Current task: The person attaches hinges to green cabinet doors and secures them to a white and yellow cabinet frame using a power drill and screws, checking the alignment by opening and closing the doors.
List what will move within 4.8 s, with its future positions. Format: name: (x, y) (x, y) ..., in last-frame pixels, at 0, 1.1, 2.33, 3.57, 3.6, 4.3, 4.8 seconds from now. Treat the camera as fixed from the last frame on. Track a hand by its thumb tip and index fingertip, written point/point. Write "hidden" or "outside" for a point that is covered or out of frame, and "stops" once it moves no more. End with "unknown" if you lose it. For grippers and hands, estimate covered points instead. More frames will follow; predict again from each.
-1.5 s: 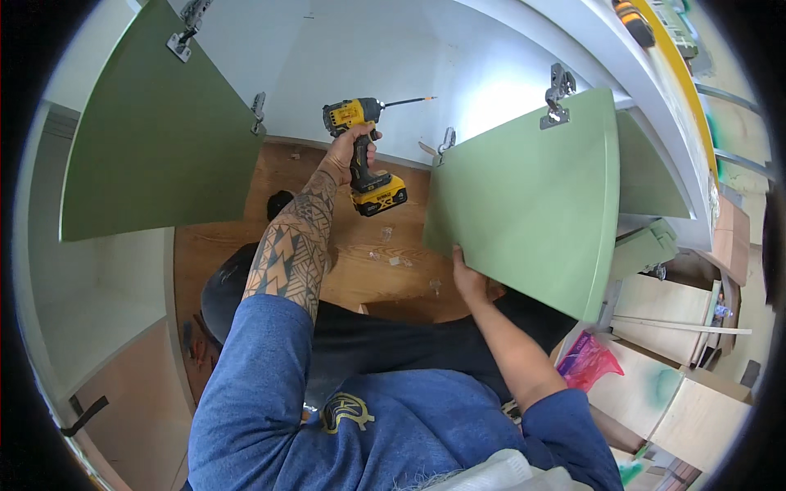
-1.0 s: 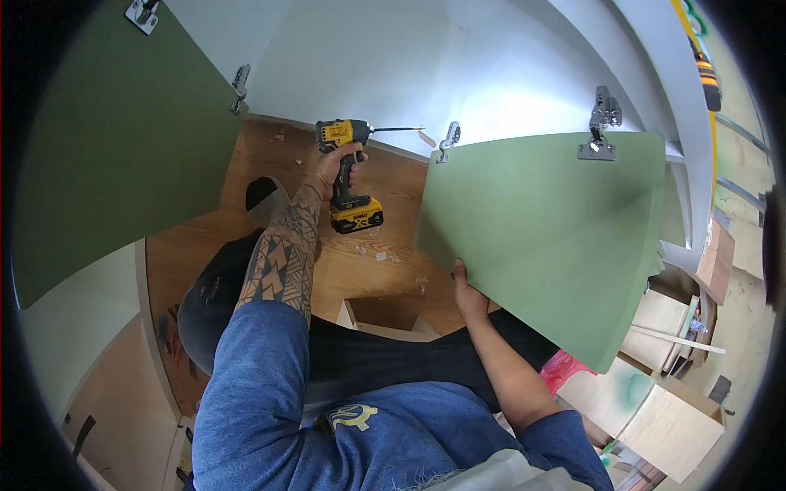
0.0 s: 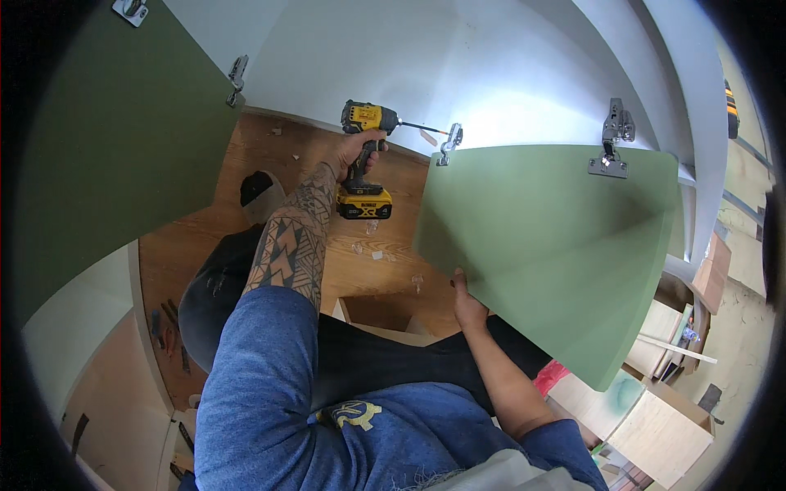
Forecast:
green cabinet door: (553, 245) (550, 246) (548, 247) (545, 249) (544, 249) (537, 234) (537, 225)
right hand: (459, 270)/(463, 271) (456, 271)/(459, 272) (454, 272)/(457, 277) (448, 274)/(454, 273) (448, 274)/(454, 272) (445, 273)/(453, 266) (554, 318)/(561, 310)

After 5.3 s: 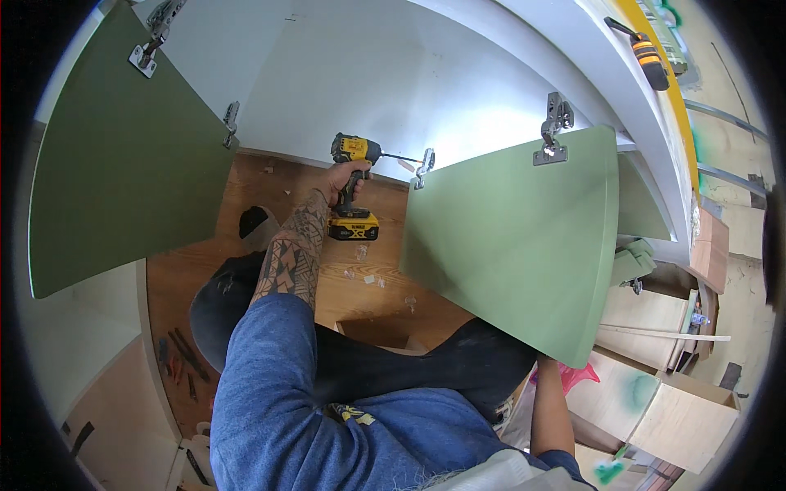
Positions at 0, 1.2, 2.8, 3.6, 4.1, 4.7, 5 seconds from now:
yellow and black cordless drill: (352, 185) (354, 187) (361, 139) (394, 142) (390, 143) (396, 135) (375, 153)
green cabinet door: (521, 241) (524, 244) (507, 225) (510, 223) (508, 225) (510, 229) (504, 222)
left hand: (370, 161)/(369, 172) (372, 162)/(372, 174) (376, 101)/(385, 115) (430, 101)/(431, 100) (426, 101)/(427, 104) (428, 94)/(430, 110) (382, 114)/(392, 120)
right hand: (544, 310)/(548, 304) (548, 310)/(553, 304) (538, 291)/(546, 285) (542, 292)/(550, 290) stops

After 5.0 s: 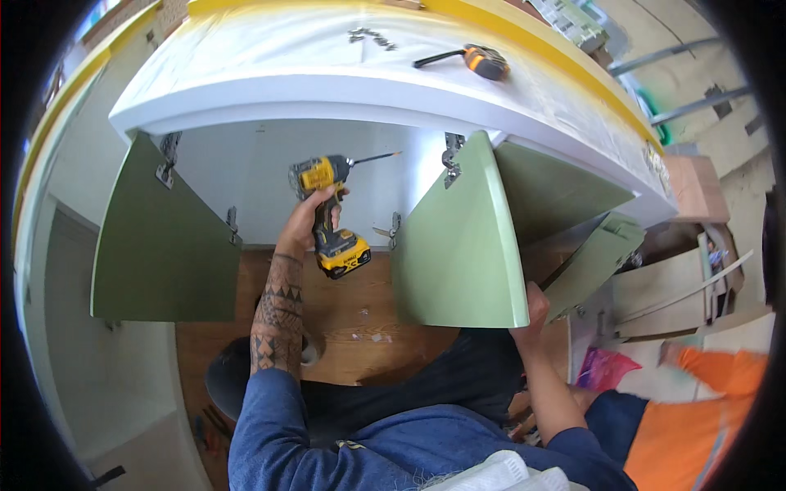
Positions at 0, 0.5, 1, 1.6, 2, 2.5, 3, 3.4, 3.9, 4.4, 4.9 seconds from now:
yellow and black cordless drill: (328, 212) (362, 332) (349, 367) (346, 371) (348, 369) (348, 369) (348, 369) hidden hidden hidden hidden
green cabinet door: (461, 243) (461, 237) (476, 235) (395, 220) (385, 198) (373, 184) stops
green cabinet door: (160, 245) (160, 245) (160, 245) (160, 245) (160, 245) (181, 243) (225, 203) (247, 171) (233, 179) (231, 185) (215, 189)
left hand: (336, 188)/(347, 191) (350, 310)/(356, 317) (340, 358)/(344, 362) (343, 354)/(344, 361) (232, 315)/(225, 307) (202, 290)/(195, 283) (279, 232)/(273, 235) (303, 185)/(306, 189) (309, 188)/(300, 194) (314, 192)/(265, 173) (308, 221)/(268, 202)
right hand: (512, 288)/(519, 291) (482, 284)/(489, 284) (467, 318)/(464, 300) (327, 290)/(348, 233) (301, 258)/(330, 196) (290, 232)/(323, 173) (340, 305)/(341, 284) (377, 335)/(380, 315) (371, 338)/(378, 322) (374, 343)/(375, 328) (350, 365)/(353, 345)

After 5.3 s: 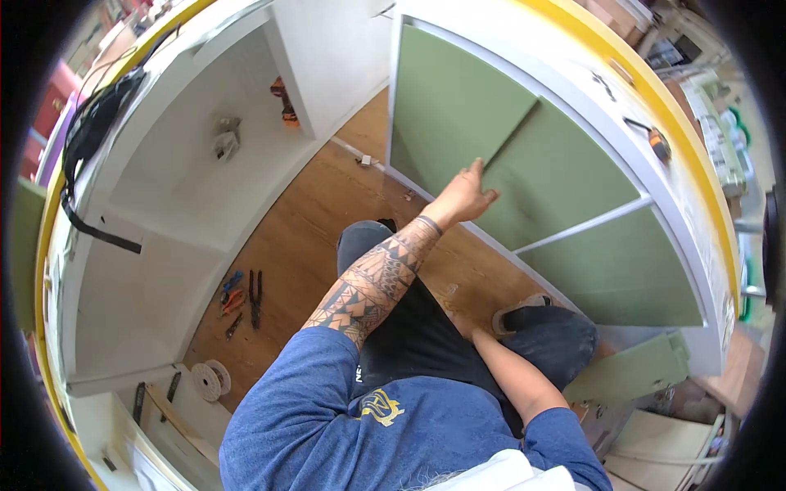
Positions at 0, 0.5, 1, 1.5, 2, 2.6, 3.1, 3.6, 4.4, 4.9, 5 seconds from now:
yellow and black cordless drill: hidden (421, 295) (430, 296) (484, 260) (476, 238) (448, 226) (445, 202) (484, 185) (536, 192) (517, 203) (513, 214)
green cabinet door: (555, 178) (555, 178) (555, 178) (555, 178) (555, 178) (526, 187) (547, 184) (562, 242) (582, 264) stops
left hand: (496, 189)/(472, 156) (484, 169)/(461, 139) (504, 165)/(487, 145) (457, 275)/(478, 247) (506, 269)/(495, 257) (489, 264)/(492, 247) (453, 230)/(444, 218) (484, 204)/(483, 192) (547, 190)/(542, 194) (538, 194)/(530, 203) (539, 199)/(530, 207)
right hand: (433, 323)/(439, 319) (404, 308)/(395, 315) (423, 312)/(431, 306) (510, 253)/(494, 268) (561, 212)/(558, 239) (555, 118)/(569, 98) (538, 130)/(555, 117) (565, 245)/(577, 256) (597, 310)/(604, 306) (549, 175)/(564, 160) (517, 121)/(540, 124)

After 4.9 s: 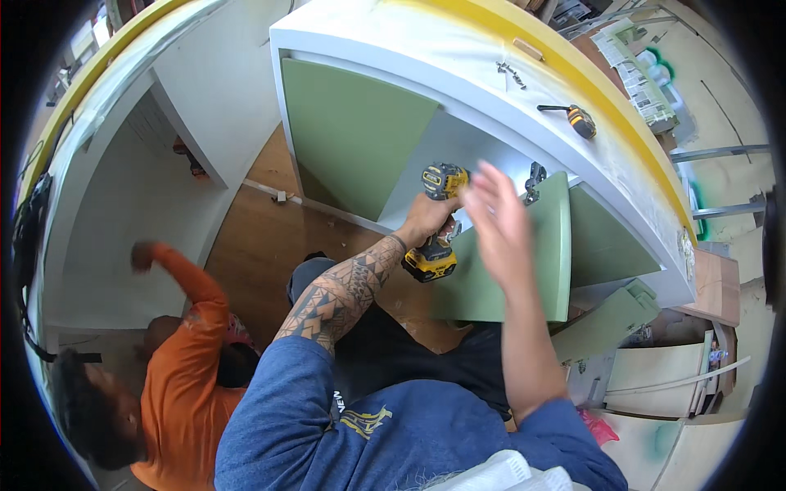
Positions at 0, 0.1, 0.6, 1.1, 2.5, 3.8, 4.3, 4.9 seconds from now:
yellow and black cordless drill: (438, 221) (436, 231) (452, 207) (444, 190) (446, 188) (402, 186) (396, 178) (396, 166)
green cabinet door: (350, 135) (350, 135) (331, 151) (302, 143) (281, 140) (270, 148) stops
left hand: (462, 198)/(455, 208) (464, 202)/(456, 212) (475, 194)/(468, 194) (468, 171)/(470, 178) (468, 166)/(468, 175) (401, 176)/(410, 170) (355, 149)/(340, 150) (378, 166)/(364, 185)
right hand: (466, 191)/(482, 165) (425, 132)/(452, 125) (356, 176)/(381, 172) (288, 211)/(316, 189) (229, 214)/(260, 159) (402, 153)/(395, 154) (400, 151)/(385, 146) (392, 138)/(380, 138)

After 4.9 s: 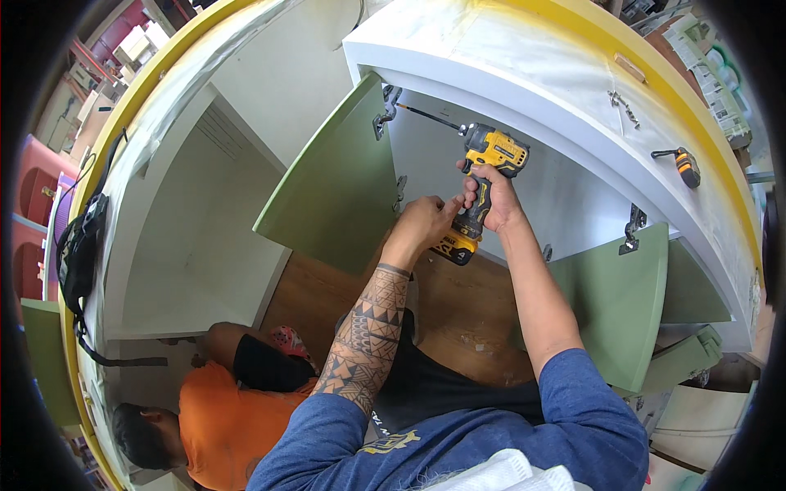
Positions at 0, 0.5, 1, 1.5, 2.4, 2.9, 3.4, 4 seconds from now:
yellow and black cordless drill: (479, 194) (483, 190) (481, 187) (510, 265) (632, 449) (660, 404) (653, 401) (651, 396)
green cabinet door: (335, 182) (335, 182) (335, 182) (335, 182) (428, 181) (444, 168) stops
left hand: (459, 195)/(444, 212) (466, 192)/(447, 212) (462, 191)/(443, 208) (461, 206)/(458, 192) (497, 233)/(462, 197) (531, 199)/(512, 151) (590, 348)/(619, 293) (576, 366)/(607, 337)
right hand: (475, 163)/(461, 162) (476, 157)/(467, 160) (475, 157)/(461, 158) (509, 241)/(499, 235) (632, 460)/(636, 433) (673, 398)/(681, 384) (667, 393)/(673, 381) (664, 386)/(670, 374)

